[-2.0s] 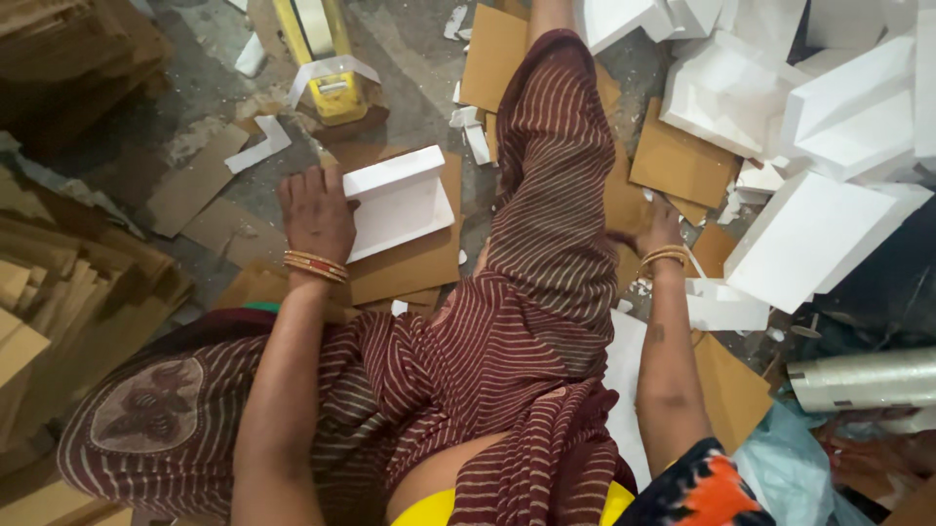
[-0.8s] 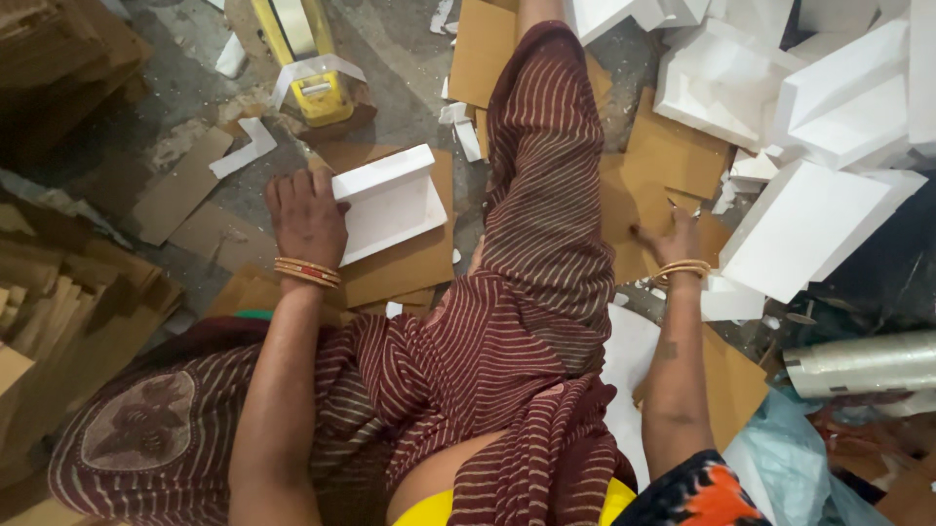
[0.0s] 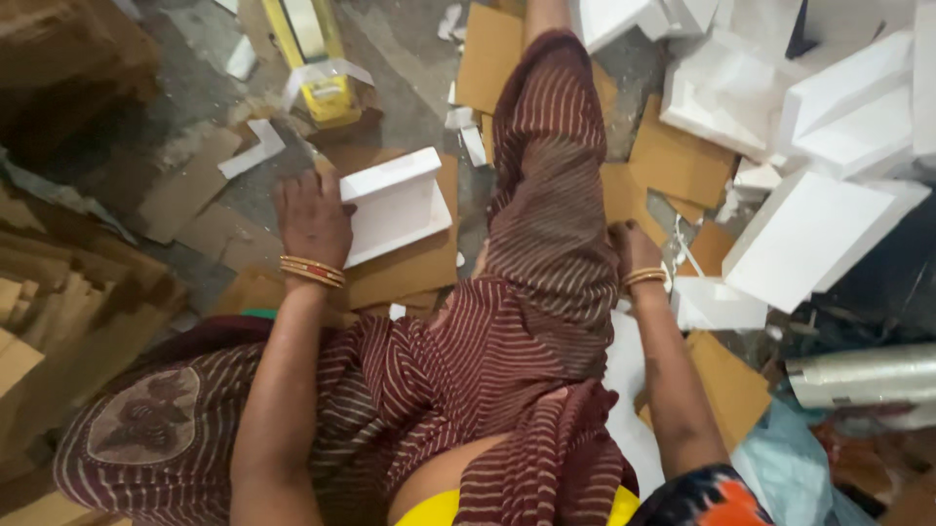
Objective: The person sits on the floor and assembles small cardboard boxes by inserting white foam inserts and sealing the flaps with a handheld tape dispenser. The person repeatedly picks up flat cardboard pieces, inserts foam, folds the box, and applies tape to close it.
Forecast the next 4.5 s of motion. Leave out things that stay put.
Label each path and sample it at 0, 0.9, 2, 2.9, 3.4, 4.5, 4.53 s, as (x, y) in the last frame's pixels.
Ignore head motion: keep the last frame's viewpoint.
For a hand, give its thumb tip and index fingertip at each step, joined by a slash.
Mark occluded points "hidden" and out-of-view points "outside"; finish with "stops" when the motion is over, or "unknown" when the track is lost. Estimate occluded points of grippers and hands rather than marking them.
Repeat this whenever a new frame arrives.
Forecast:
white L-shaped foam insert: (393, 205) (372, 176) (333, 181) (321, 164) (318, 158) (353, 166) (356, 168)
folded brown cardboard piece: (623, 207) (382, 221) (354, 218) (349, 204) (347, 201) (362, 205) (365, 207)
left hand: (352, 206)/(335, 177) (343, 203)/(329, 169) (301, 201)/(292, 174) (304, 186)/(294, 163) (308, 187)/(288, 156) (313, 180)/(315, 153) (314, 180)/(317, 153)
right hand: (614, 240)/(612, 230) (409, 250)/(380, 227) (397, 179)/(382, 144) (371, 157)/(368, 158) (379, 169)/(383, 170) (385, 144)/(380, 140) (391, 146)/(384, 142)

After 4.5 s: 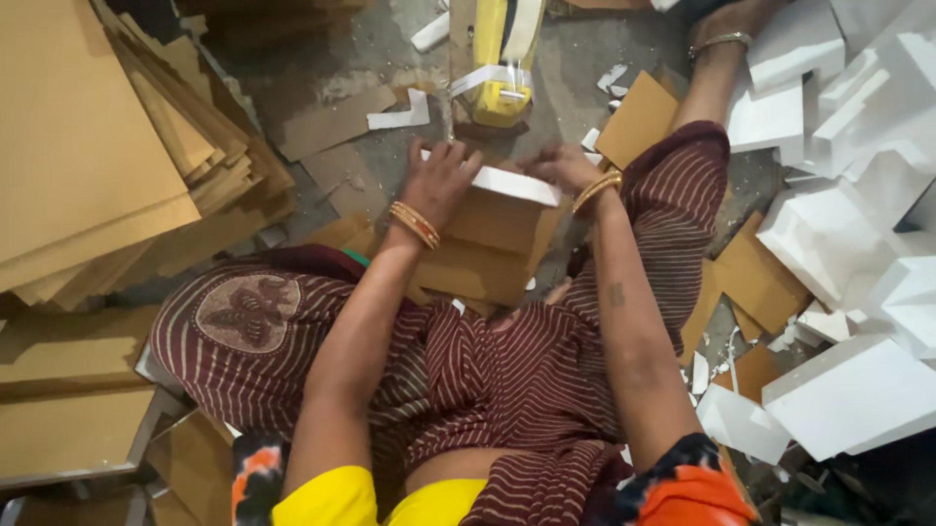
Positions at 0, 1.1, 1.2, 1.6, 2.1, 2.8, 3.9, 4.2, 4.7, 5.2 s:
white L-shaped foam insert: (494, 180) (519, 183) (517, 180) (531, 173) (537, 169) (532, 180) (532, 154) (560, 133) (473, 177) (462, 180)
folded brown cardboard piece: (486, 216) (513, 223) (511, 221) (524, 215) (536, 211) (519, 221) (526, 209) (551, 190) (499, 202) (463, 218)
left hand: (458, 176)/(473, 154) (444, 182)/(458, 159) (447, 187)/(460, 162) (472, 183)/(475, 158) (503, 188)/(485, 163) (465, 196)/(473, 155) (508, 194)/(493, 134) (507, 192)/(503, 147) (482, 191)/(490, 155) (473, 195)/(480, 174)
right hand: (530, 172)/(523, 166) (542, 98)/(536, 94) (524, 90)/(517, 89) (497, 207)/(493, 201) (497, 201)/(492, 197) (505, 147)/(508, 145) (561, 192)/(577, 161) (579, 203)/(583, 182) (583, 177)/(579, 151) (530, 87)/(526, 94)

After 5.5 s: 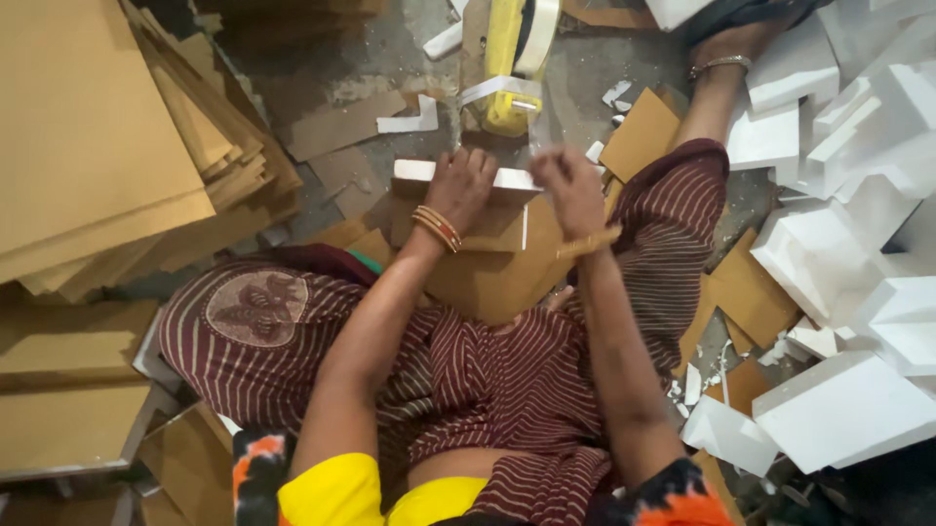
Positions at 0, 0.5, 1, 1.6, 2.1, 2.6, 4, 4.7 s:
white L-shaped foam insert: (468, 177) (469, 169) (469, 171) (488, 189) (522, 182) (530, 182) (546, 157) (549, 174)
folded brown cardboard piece: (468, 216) (475, 212) (474, 210) (474, 225) (509, 221) (520, 223) (543, 196) (531, 210)
left hand: (481, 182)/(486, 170) (480, 179)/(491, 156) (478, 181)/(496, 156) (501, 195)/(517, 178) (481, 171)/(492, 159) (474, 175)/(481, 159) (513, 176)/(490, 153) (485, 177)/(494, 148)
right hand: (538, 163)/(532, 163) (522, 195)/(526, 194) (549, 163)/(544, 139) (540, 191)/(534, 183) (558, 213)/(563, 185) (544, 79)/(539, 78) (496, 202)/(496, 190) (520, 140)/(515, 134)

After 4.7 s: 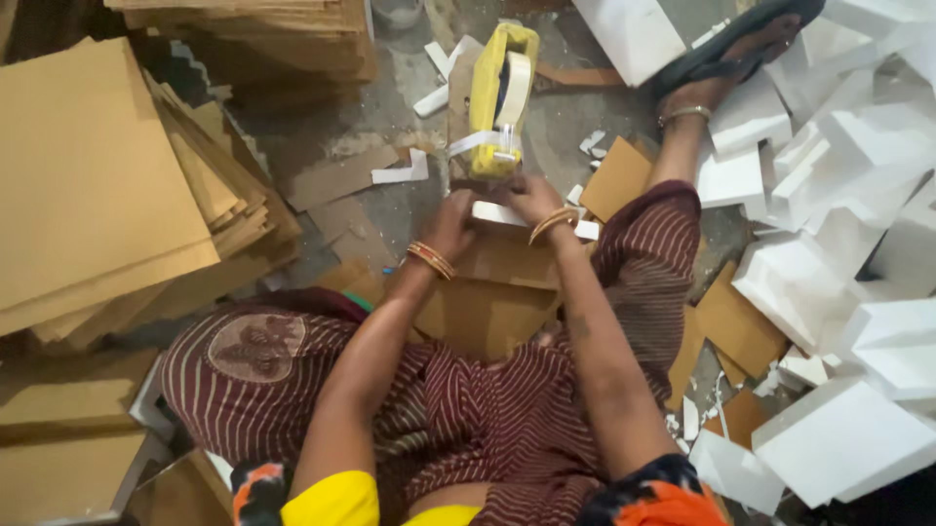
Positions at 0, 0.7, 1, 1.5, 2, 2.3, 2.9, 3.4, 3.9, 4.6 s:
white L-shaped foam insert: (529, 221) (523, 238) (528, 248) (536, 246) (649, 192) (572, 118) hidden hidden hidden hidden
folded brown cardboard piece: (515, 254) (520, 273) (523, 280) (526, 280) (658, 199) (606, 130) hidden hidden hidden hidden
white L-shaped foam insert: (837, 438) (837, 438) (837, 438) (837, 438) (837, 438) (837, 438) (837, 438) (838, 441) (519, 345) (450, 325)
left hand: (470, 226)/(476, 200) (479, 252)/(480, 227) (495, 252)/(511, 214) (504, 235)/(526, 203) (500, 334)/(486, 323) (493, 377)/(490, 370) (462, 390)/(460, 384) (483, 404)/(479, 388) (471, 352)/(443, 270) (401, 287)/(386, 257)
right hand: (500, 191)/(496, 186) (532, 213)/(545, 204) (554, 269)/(559, 236) (562, 273)/(558, 231) (657, 251)/(663, 241) (623, 245)/(623, 233) (738, 332)/(811, 342) (830, 454)/(870, 466) (506, 427)/(521, 364) (741, 368)/(745, 377)

